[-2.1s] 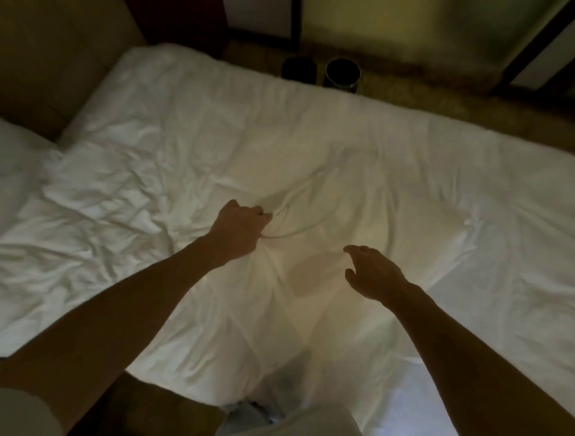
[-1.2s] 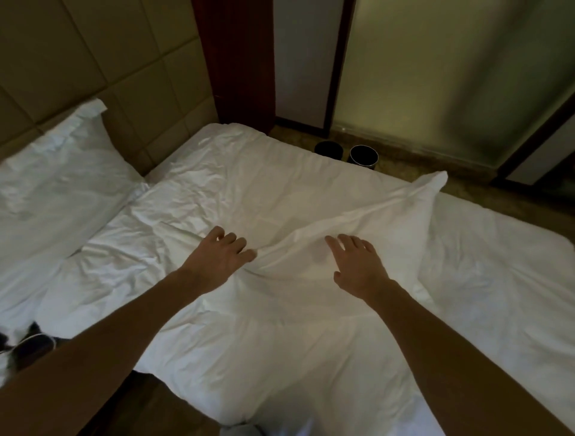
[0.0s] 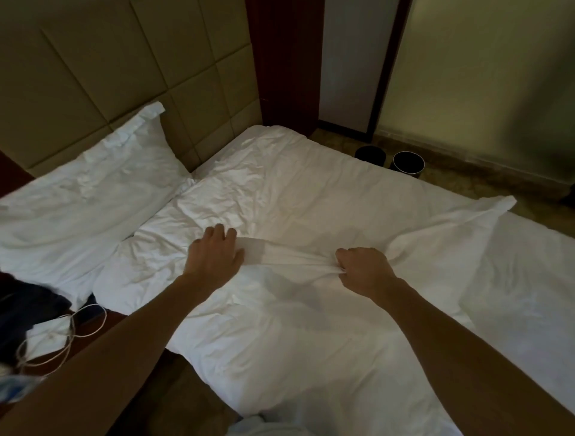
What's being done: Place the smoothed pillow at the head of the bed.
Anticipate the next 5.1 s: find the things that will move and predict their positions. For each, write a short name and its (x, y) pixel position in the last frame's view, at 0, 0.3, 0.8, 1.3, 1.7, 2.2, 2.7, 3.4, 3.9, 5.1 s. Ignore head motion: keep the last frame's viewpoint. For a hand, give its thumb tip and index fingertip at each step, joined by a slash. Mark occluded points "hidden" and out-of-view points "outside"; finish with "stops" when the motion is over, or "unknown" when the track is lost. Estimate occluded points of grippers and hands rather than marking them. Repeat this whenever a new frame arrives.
white pillow: (337, 288) (340, 289) (341, 290) (347, 298) (342, 300) (360, 285) (363, 273) (361, 266) (352, 263) (360, 282)
left hand: (244, 252)/(228, 242) (254, 255)/(227, 237) (295, 263)/(282, 237) (302, 281)/(310, 278) (267, 273)/(280, 261) (292, 226)/(306, 219) (304, 255)/(307, 241) (436, 275)/(431, 256) (440, 293)/(441, 285) (356, 248)/(346, 238)
right hand: (341, 267)/(342, 261) (340, 266)/(337, 264) (344, 266)/(345, 263) (363, 279)/(351, 257) (396, 278)/(391, 264) (415, 297)/(427, 280) (507, 283)/(510, 274) (537, 319)/(533, 303) (524, 330)/(516, 326) (466, 296)/(458, 288)

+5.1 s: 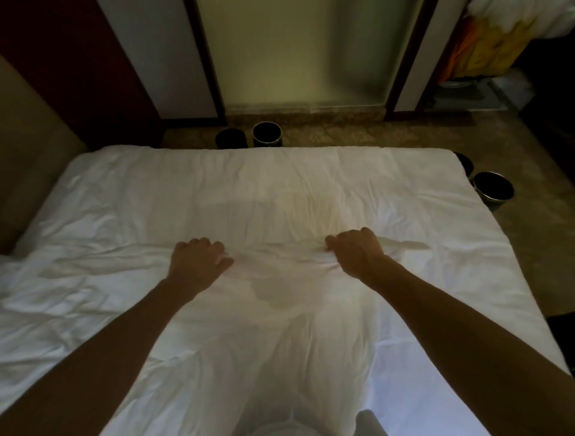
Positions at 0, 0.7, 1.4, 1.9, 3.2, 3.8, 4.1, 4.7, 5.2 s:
white pillow: (252, 288) (233, 292) (238, 289) (181, 274) (80, 232) (43, 197) (9, 179) outside outside
left hand: (232, 257)/(220, 250) (165, 288)/(157, 282) (165, 279)/(163, 269) (107, 236)/(103, 230) outside outside outside outside outside
right hand: (339, 249)/(332, 245) (279, 259)/(272, 248) (293, 251)/(289, 245) (252, 221)/(248, 216) (112, 182)/(108, 176) (86, 131)/(85, 128) (56, 102)/(54, 102) outside (0, 66)/outside

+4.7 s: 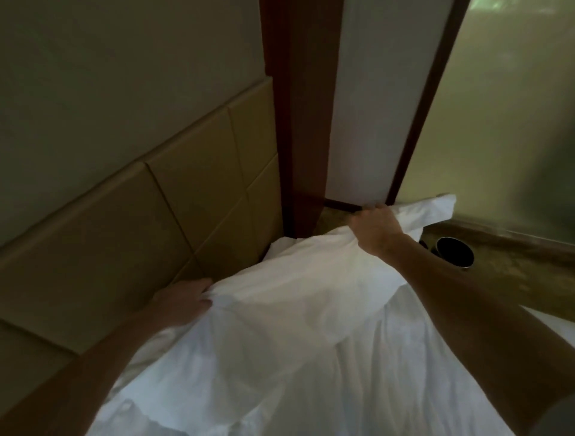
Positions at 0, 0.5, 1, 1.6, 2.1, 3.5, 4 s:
white pillow: (279, 319) (292, 270) (280, 244) (265, 248) (261, 242) (243, 263) (253, 257)
left hand: (211, 300)/(211, 297) (225, 273)/(221, 264) (224, 251)/(214, 244) (209, 253)/(202, 246) (240, 260)/(242, 247) (211, 340)/(221, 320) (218, 344)/(225, 319)
right hand: (365, 227)/(354, 219) (332, 194)/(325, 195) (312, 172)/(307, 173) (286, 185)/(276, 179) (323, 230)/(311, 220) (226, 347)/(231, 352) (248, 338)/(245, 341)

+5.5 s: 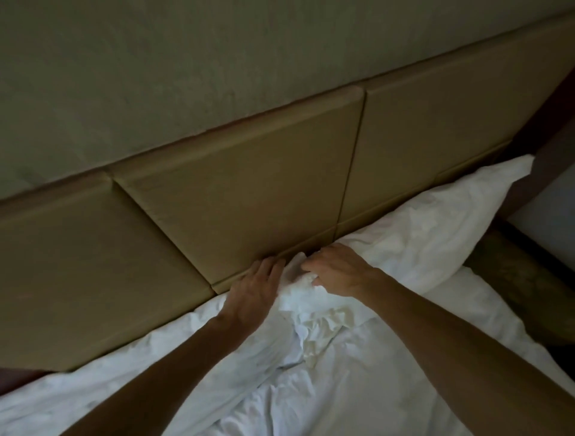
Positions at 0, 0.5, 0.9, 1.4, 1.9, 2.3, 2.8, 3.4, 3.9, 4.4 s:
white pillow: (404, 247) (413, 244) (408, 238) (409, 242) (405, 247) (377, 253) stops
white pillow: (153, 373) (157, 375) (155, 396) (153, 389) (162, 386) (153, 387) (192, 371) (227, 368) (304, 297) (304, 297)
left hand: (276, 299)/(279, 266) (261, 290)/(277, 282) (235, 304)/(239, 313) (251, 280)/(264, 280) (280, 273)/(280, 265) (290, 343)/(291, 346) (285, 358)/(290, 346) (269, 381)/(270, 377) (286, 382)/(284, 367) (387, 314)/(385, 307)
right hand: (309, 279)/(304, 269) (343, 267)/(329, 260) (329, 253)/(322, 249) (301, 254)/(293, 252) (322, 284)/(316, 255) (327, 310)/(331, 311) (307, 363)/(299, 350) (292, 351)/(288, 338) (334, 368)/(331, 356) (439, 331)/(428, 315)

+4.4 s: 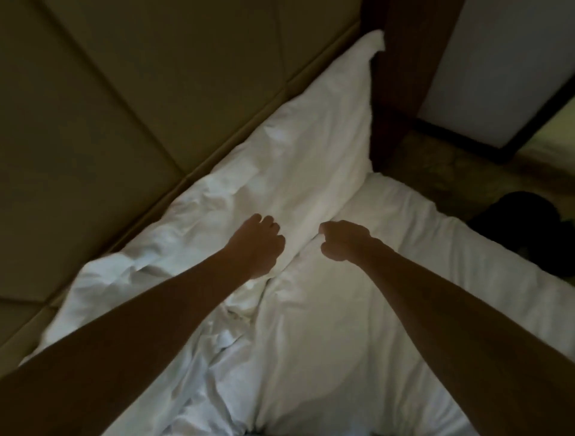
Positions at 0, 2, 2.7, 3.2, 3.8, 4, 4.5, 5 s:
white pillow: (274, 184) (316, 125) (282, 189) stops
left hand: (272, 249)/(271, 243) (362, 159)/(369, 153) (309, 219)/(321, 201) (249, 172)/(252, 162) (157, 250)/(161, 237) (139, 238)/(144, 234) (154, 414)/(141, 358) outside
right hand: (331, 244)/(323, 232) (386, 226)/(406, 194) (386, 225)/(399, 205) (303, 136)/(316, 109) (220, 231)/(226, 215) (241, 235)/(249, 217) outside/(380, 376) outside

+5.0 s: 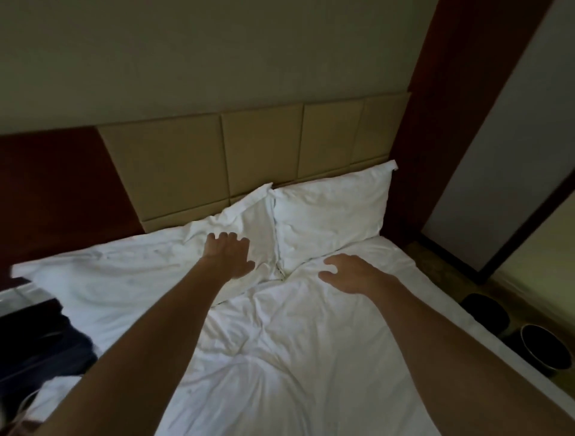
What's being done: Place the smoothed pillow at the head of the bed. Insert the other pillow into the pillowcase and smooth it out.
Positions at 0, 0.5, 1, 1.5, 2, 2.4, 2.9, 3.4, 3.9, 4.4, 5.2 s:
left hand: (254, 261)/(241, 245) outside outside unknown
right hand: (319, 272)/(327, 259) outside outside outside unknown

